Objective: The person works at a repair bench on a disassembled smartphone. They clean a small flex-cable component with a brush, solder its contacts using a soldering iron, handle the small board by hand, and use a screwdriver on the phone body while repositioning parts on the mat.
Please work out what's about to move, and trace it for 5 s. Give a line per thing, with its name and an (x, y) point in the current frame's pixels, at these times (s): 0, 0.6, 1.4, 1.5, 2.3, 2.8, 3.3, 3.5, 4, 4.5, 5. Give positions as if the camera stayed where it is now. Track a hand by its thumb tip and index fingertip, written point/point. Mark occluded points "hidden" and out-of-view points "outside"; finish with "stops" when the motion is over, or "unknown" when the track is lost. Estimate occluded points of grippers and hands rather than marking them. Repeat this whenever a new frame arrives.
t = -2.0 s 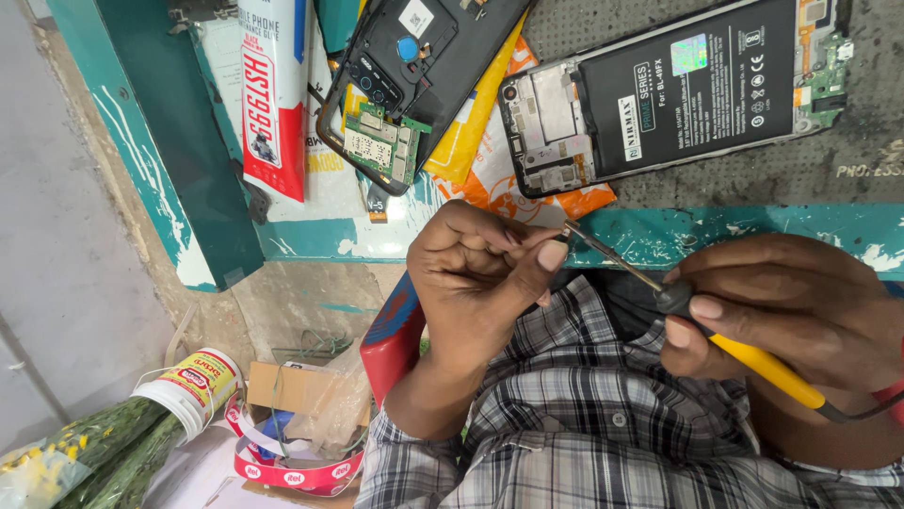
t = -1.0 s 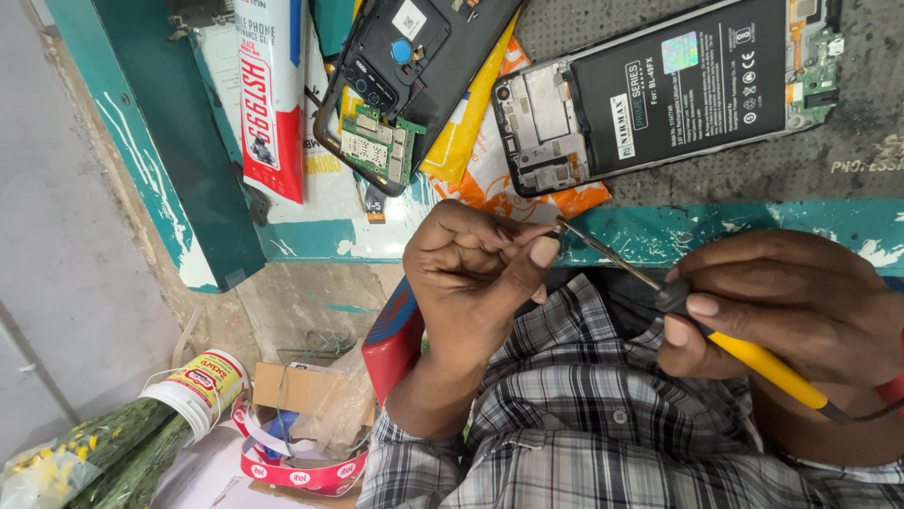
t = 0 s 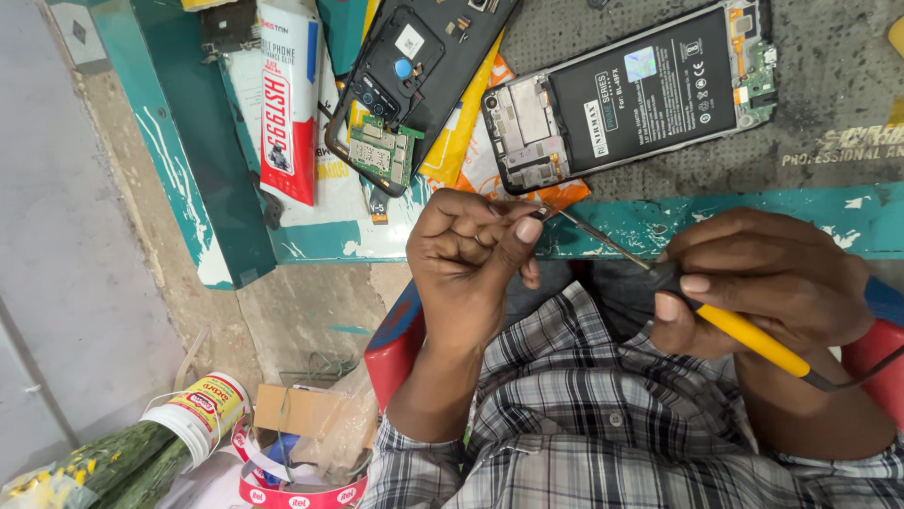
yellow soldering iron: (702, 303) (700, 303) (696, 300) (696, 300) (757, 292) outside hidden hidden hidden hidden hidden
small flex-cable component: (541, 213) (544, 218) (546, 221) (546, 219) (537, 204) (480, 200) (475, 202) (476, 204) (480, 203) (496, 220) (551, 220)
left hand: (526, 225)/(495, 214) (531, 228)/(500, 217) (534, 231)/(502, 218) (533, 229)/(501, 216) (525, 218)/(505, 199) (471, 215)/(469, 194) (467, 217)/(455, 204) (468, 218)/(452, 207) (471, 218)/(454, 206) (483, 232)/(451, 218) (531, 236)/(502, 222)
right hand: (655, 282)/(701, 280) (665, 300)/(680, 290) (665, 299)/(662, 284) (675, 302)/(666, 285) (727, 270)/(765, 258) outside outside outside outside outside outside

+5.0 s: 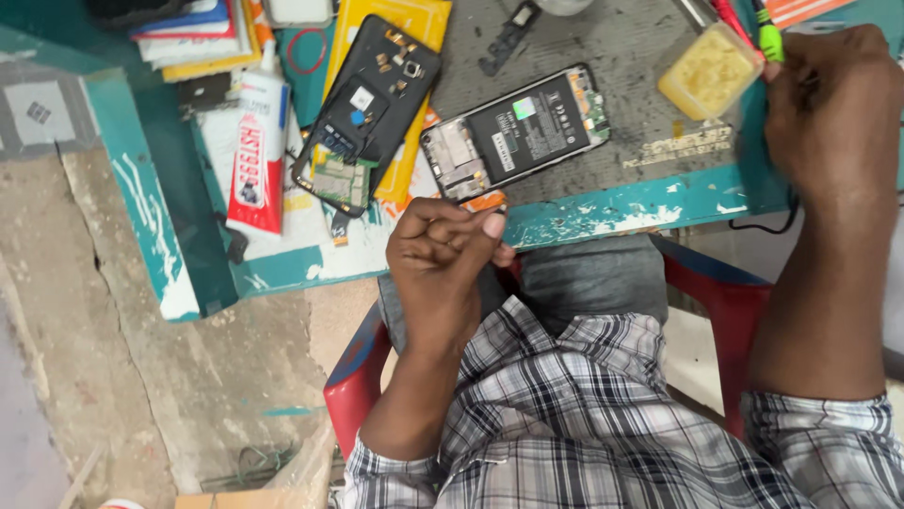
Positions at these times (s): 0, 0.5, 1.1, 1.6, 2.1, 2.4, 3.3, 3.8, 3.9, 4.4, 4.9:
small flex-cable component: (500, 209) (510, 202) (491, 203) (442, 214) (446, 253) (524, 241) (574, 170) (565, 162) (566, 158) (566, 173) (544, 191)
green toothbrush: (770, 38) (612, 204) (591, 219) (660, 190) hidden hidden hidden (770, 63) stops
green circuit board: (343, 180) (343, 180) (343, 180) (343, 180) (343, 180) (343, 180) (356, 169) (348, 181) (360, 180) (490, 180) (506, 214)
left hand: (488, 223)/(465, 216) (498, 219)/(471, 213) (479, 215)/(450, 219) (434, 229)/(403, 235) (443, 264)/(414, 269) (507, 254)/(482, 249) (383, 184)/(316, 148) (359, 176)/(314, 161) (368, 186)/(328, 164) (486, 195)/(457, 176) (517, 214)/(515, 188)
right hand: (789, 84)/(795, 63) (648, 224)/(641, 209) (621, 240)/(606, 215) (688, 210)/(684, 212) (717, 132)/(735, 151) (555, 265)/(545, 226) (580, 178)/(606, 140) (569, 168)/(577, 157) (570, 164)/(578, 156) (573, 179)/(577, 164) (551, 200)/(555, 180)

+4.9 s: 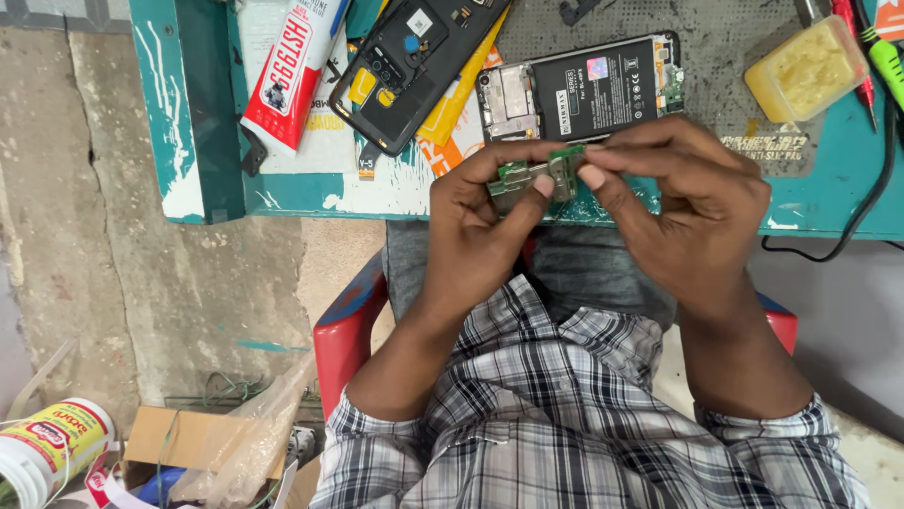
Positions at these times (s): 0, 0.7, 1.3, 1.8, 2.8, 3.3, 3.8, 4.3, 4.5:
small flex-cable component: (585, 158) (590, 177) (594, 190) (617, 187) (649, 183) (657, 201) (596, 202) stops
green circuit board: (537, 177) (545, 198) (542, 205) (554, 201) (561, 180) (565, 203) (562, 221) stops
left hand: (547, 180)/(552, 151) (569, 193)/(567, 168) (572, 198)/(573, 173) (562, 203)/(572, 168) (532, 208)/(568, 157) (563, 209)/(547, 161) (566, 211)/(577, 187) (571, 218)/(588, 202) (577, 220)/(586, 202)
right hand: (589, 171)/(600, 148) (598, 189)/(612, 174) (596, 198)/(611, 176) (621, 188)/(637, 170) (656, 184)/(666, 170) (651, 201)/(670, 189) (603, 208)/(619, 198) stops

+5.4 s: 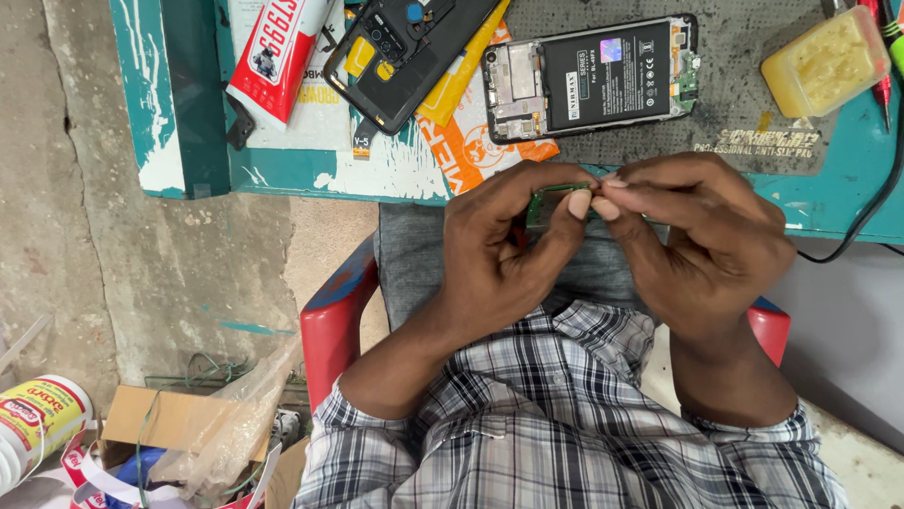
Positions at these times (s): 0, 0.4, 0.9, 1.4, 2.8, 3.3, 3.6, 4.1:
green circuit board: (562, 205) (551, 207) (545, 179) (588, 170) (456, 112) (407, 56) hidden hidden
left hand: (578, 199)/(581, 177) (568, 193)/(573, 183) (541, 159)/(553, 146) (541, 203)/(551, 174) (420, 123)/(417, 121) (379, 23)/(359, 8) outside outside
right hand: (599, 197)/(614, 181) (593, 200)/(607, 180) (574, 211)/(586, 171) (615, 189)/(619, 192) (627, 162)/(642, 148) (618, 165)/(629, 156) stops

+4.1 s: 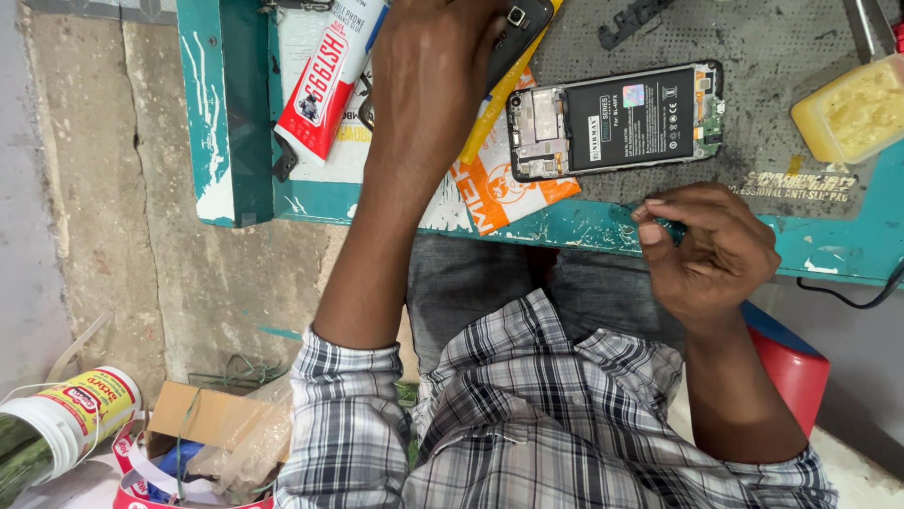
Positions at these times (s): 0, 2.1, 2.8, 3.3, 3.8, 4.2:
small square camera module: (516, 16) (629, 236) (640, 252) (589, 252) (562, 247) (569, 237)
dark brown bottle: hidden outside (881, 116) hidden hidden hidden
left hand: (493, 23)/(496, 2) (607, 249)/(597, 175) (620, 264)/(604, 173) (576, 264)/(579, 232) (547, 254)/(541, 212) (555, 247)/(543, 193)
right hand: (643, 216)/(655, 205) outside (805, 190)/(791, 200) unknown

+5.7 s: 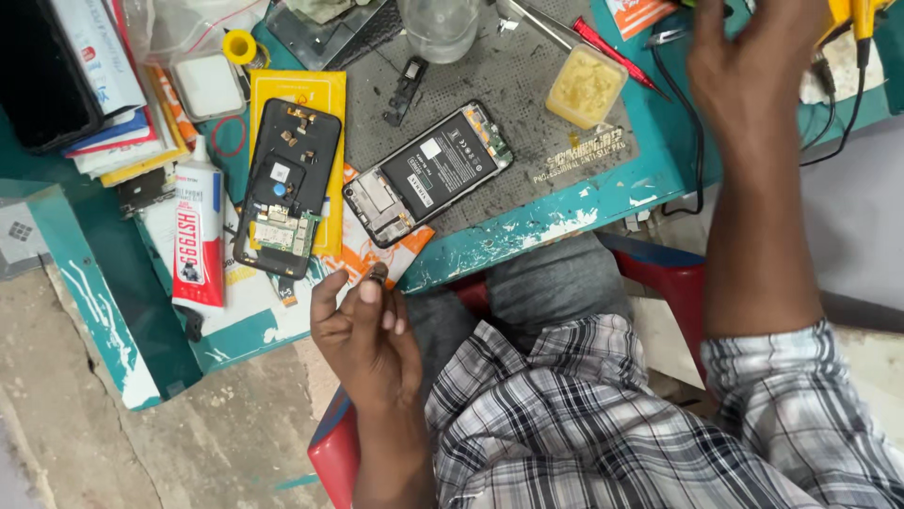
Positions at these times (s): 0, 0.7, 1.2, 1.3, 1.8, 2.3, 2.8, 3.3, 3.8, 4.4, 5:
small square camera module: (377, 273) (392, 273) (418, 242) (417, 237) (431, 259) (442, 256) (444, 256) (480, 255) (497, 273) stops
green toothbrush: (695, 4) (624, 13) stops
metal scalpel blade: hidden hidden hidden hidden (638, 54) (596, 58) (593, 58) (569, 150) (533, 287) (525, 286) (524, 295)
left hand: (367, 290)/(338, 271) (383, 288)/(362, 273) (409, 258)/(391, 238) (410, 253)/(393, 232) (423, 273)/(402, 248) (428, 272)/(406, 246) (432, 271)/(410, 246) (471, 275)/(442, 248) (480, 294)/(448, 263) stops
right hand: (721, 14)/(725, 2) (700, 61)/(686, 39) (678, 36)/(689, 22) (676, 33)/(691, 22) (637, 105)/(653, 50) (591, 79)/(603, 71) (587, 79)/(597, 67) (630, 207)/(648, 199) (540, 322)/(542, 326) (537, 325)/(538, 321) (529, 333)/(534, 329)

